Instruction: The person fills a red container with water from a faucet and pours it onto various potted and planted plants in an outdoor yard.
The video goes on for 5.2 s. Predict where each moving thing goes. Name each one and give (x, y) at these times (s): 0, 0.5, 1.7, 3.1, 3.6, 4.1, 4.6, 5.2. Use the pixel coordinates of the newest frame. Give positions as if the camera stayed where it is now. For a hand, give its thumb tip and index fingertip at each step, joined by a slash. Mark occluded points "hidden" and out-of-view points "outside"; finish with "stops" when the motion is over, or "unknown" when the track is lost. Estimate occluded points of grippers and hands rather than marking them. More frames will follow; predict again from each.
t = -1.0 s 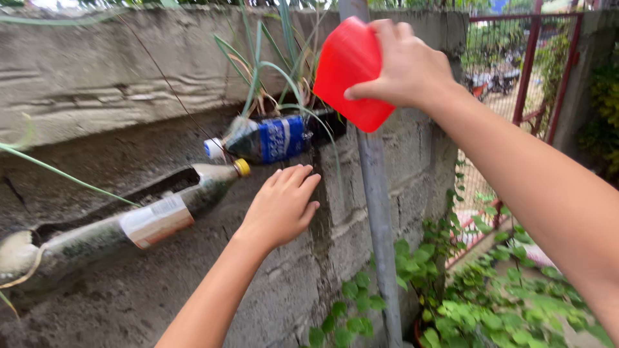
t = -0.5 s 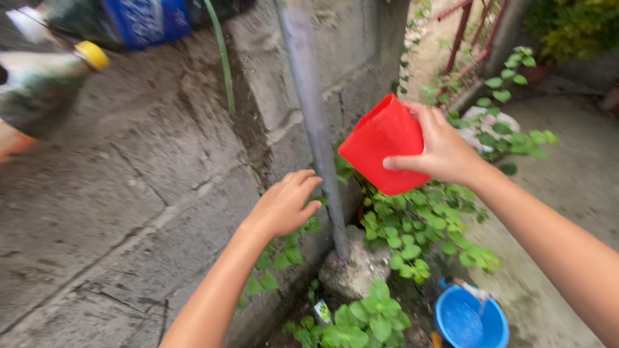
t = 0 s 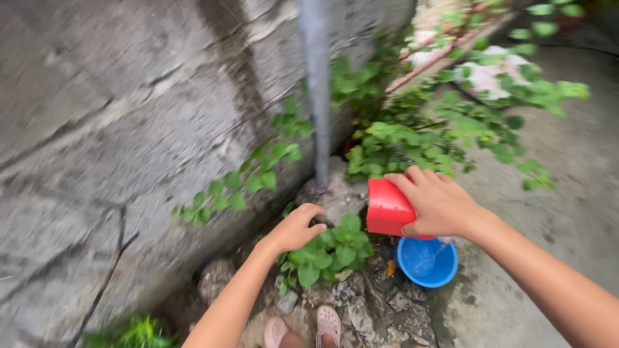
red plastic container: (399, 208) (236, 248) (457, 344) (413, 255) (439, 258) (465, 271) outside outside
left hand: (322, 228)/(323, 212) (224, 260)/(225, 250) outside/(430, 342) (426, 315)/(419, 312) (432, 312)/(424, 308) (466, 347)/(453, 342) outside outside
right hand: (404, 234)/(385, 174) (270, 260)/(210, 235) outside/(479, 347) (416, 260)/(416, 259) (443, 267)/(449, 262) (479, 281)/(481, 276) outside outside

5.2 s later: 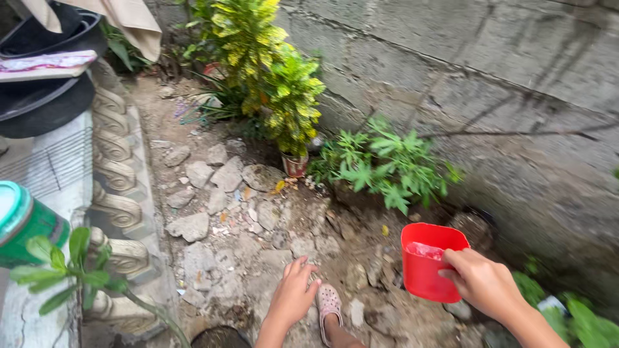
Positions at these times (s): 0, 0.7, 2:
red plastic container: (433, 262) (335, 139) (306, 103)
left hand: (318, 284)/(315, 272) (276, 137)/(281, 129) (252, 65)/(262, 65)
right hand: (444, 272)/(447, 262) (342, 147)/(343, 140) (306, 108)/(305, 107)

